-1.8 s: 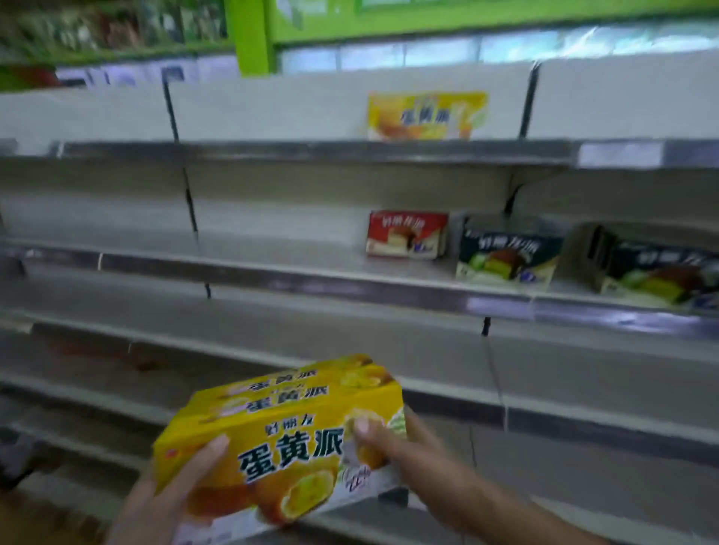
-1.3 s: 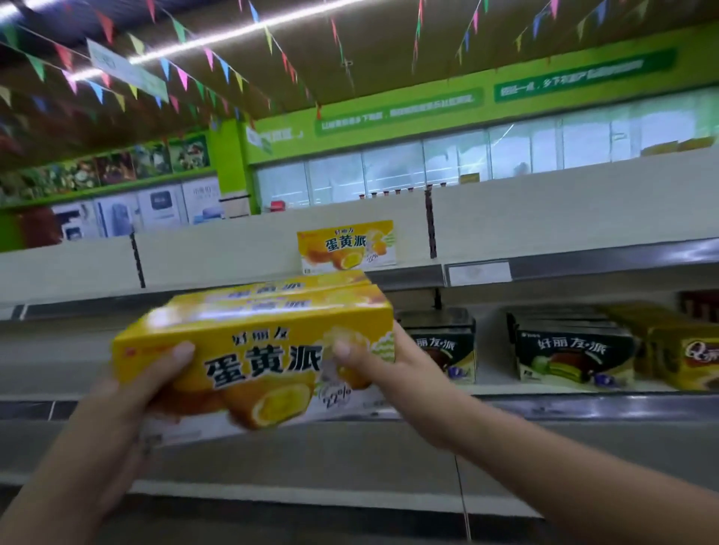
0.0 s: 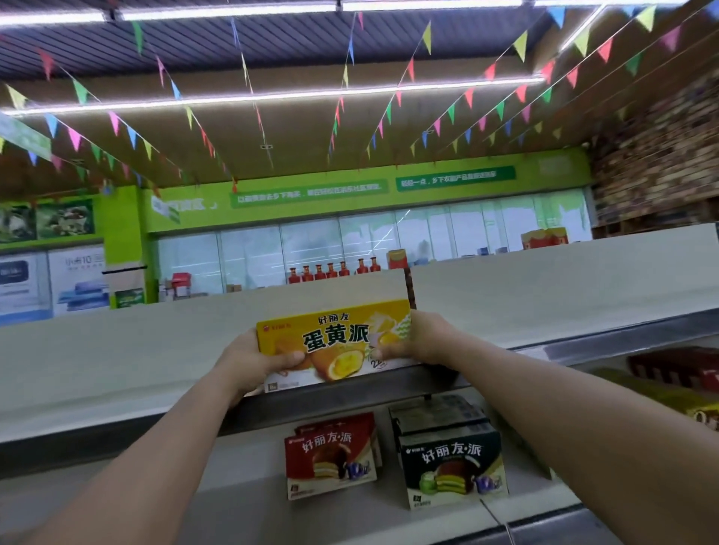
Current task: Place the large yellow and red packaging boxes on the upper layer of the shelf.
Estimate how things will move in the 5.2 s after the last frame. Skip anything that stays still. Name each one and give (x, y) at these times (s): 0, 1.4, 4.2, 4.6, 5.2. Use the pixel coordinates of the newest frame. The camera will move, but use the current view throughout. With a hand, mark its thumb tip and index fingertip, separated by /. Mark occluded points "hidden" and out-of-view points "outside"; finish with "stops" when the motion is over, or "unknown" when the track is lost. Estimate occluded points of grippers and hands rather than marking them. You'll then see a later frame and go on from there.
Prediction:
stack of yellow egg-yolk pie boxes: (336, 345) (350, 339) stops
left hand: (305, 359)/(294, 341) outside unknown
right hand: (364, 359)/(387, 332) outside unknown

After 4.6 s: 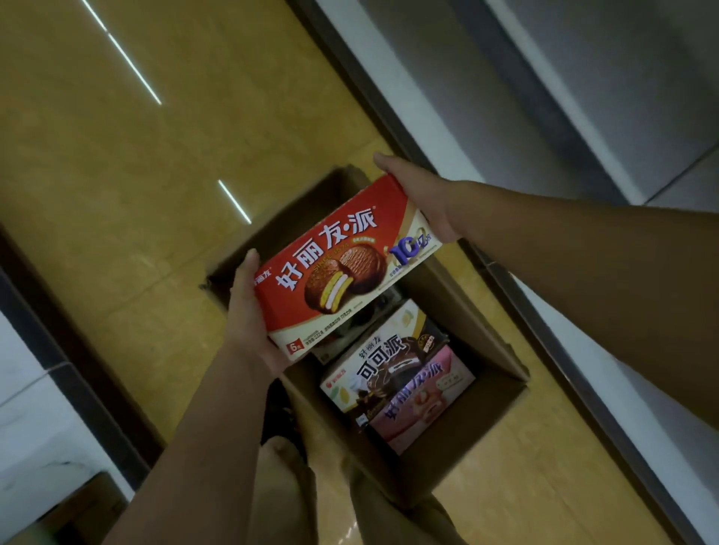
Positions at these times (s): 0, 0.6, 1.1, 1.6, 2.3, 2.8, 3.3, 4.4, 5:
stack of red Choco Pie boxes: (346, 265) outside hidden hidden hidden hidden hidden hidden hidden

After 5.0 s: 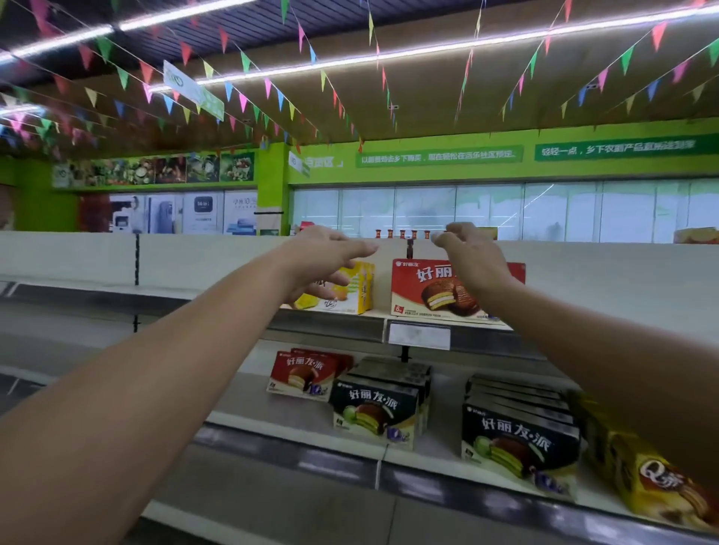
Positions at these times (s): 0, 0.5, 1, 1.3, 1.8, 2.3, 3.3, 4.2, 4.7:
left hand: (376, 245)/(362, 254) (159, 377)/(164, 383) outside outside outside outside outside outside outside
right hand: (434, 231)/(444, 227) (212, 387)/(235, 362) outside outside outside outside outside outside outside

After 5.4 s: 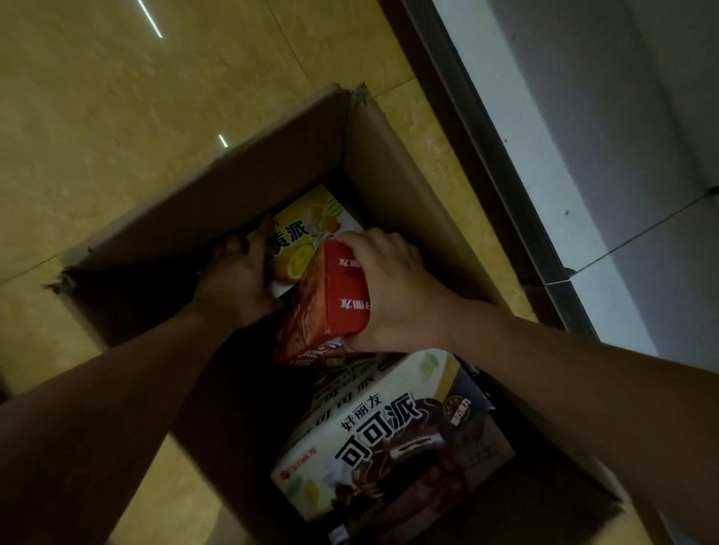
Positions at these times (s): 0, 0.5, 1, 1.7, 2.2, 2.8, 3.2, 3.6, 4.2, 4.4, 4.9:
stack of red Choco Pie boxes: (326, 303) (338, 327) hidden hidden hidden hidden hidden hidden hidden hidden hidden
yellow egg-yolk pie box: (294, 238) (280, 223) hidden hidden hidden hidden hidden hidden hidden hidden hidden
left hand: (291, 292)/(262, 216) (277, 311)/(243, 203) (219, 265)/(144, 19) unknown
right hand: (337, 349)/(333, 237) (350, 394)/(334, 228) unknown

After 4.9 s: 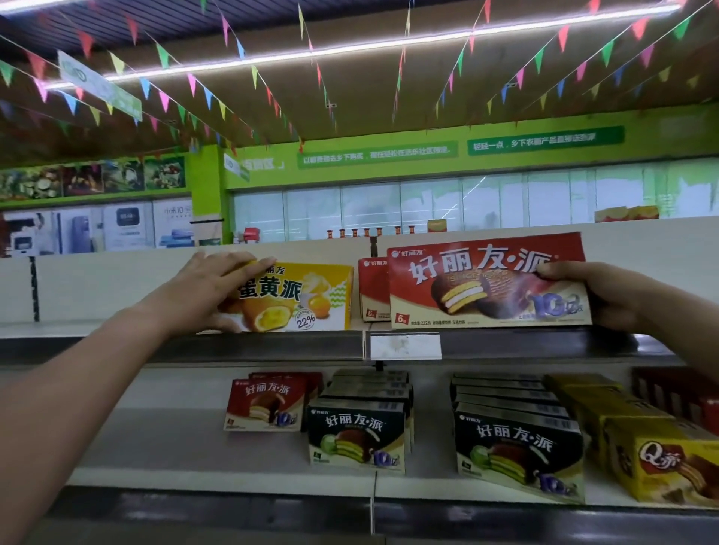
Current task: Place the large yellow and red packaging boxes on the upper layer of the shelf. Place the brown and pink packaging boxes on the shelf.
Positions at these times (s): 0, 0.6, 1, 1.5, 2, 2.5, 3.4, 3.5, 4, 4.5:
stack of red Choco Pie boxes: (489, 281) (452, 285) (451, 290) (450, 290) (450, 290) (450, 290) hidden hidden hidden hidden
yellow egg-yolk pie box: (281, 298) (277, 299) (276, 300) (265, 301) (265, 301) (265, 301) hidden hidden hidden hidden
left hand: (242, 329)/(270, 255) (225, 323)/(243, 257) (229, 329)/(236, 268) (214, 349)/(223, 272) (199, 395)/(216, 309) outside outside unknown
right hand: (537, 280)/(524, 278) (498, 279)/(492, 281) (499, 284)/(491, 274) (578, 237)/(556, 230) (487, 331)/(530, 268) outside/(342, 485) outside outside unknown

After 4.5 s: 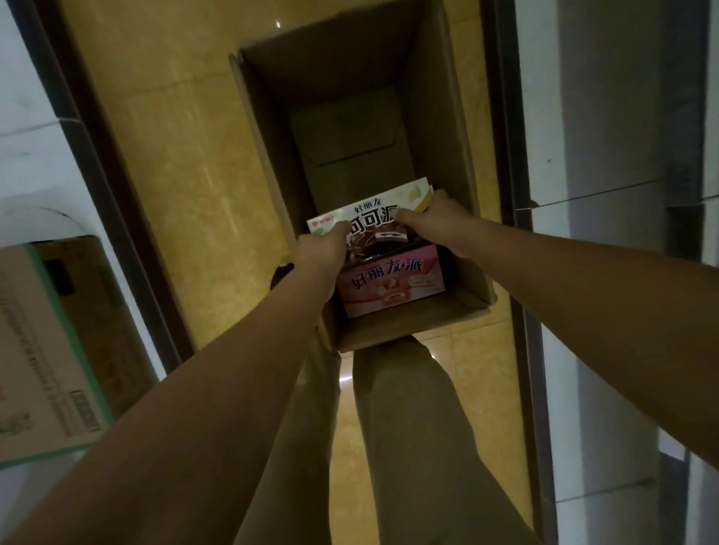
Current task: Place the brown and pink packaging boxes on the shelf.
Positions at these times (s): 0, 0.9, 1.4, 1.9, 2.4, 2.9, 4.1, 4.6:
stack of brown and white cocoa pie boxes: (374, 222) (380, 221) (390, 223) (431, 113) hidden hidden hidden hidden
left hand: (347, 222)/(328, 236) (326, 204)/(358, 222) (334, 200)/(364, 223) (330, 70)/(369, 122) unknown
right hand: (386, 211)/(417, 204) (419, 164)/(406, 196) (435, 161)/(417, 195) (519, 17)/(458, 94) outside unknown

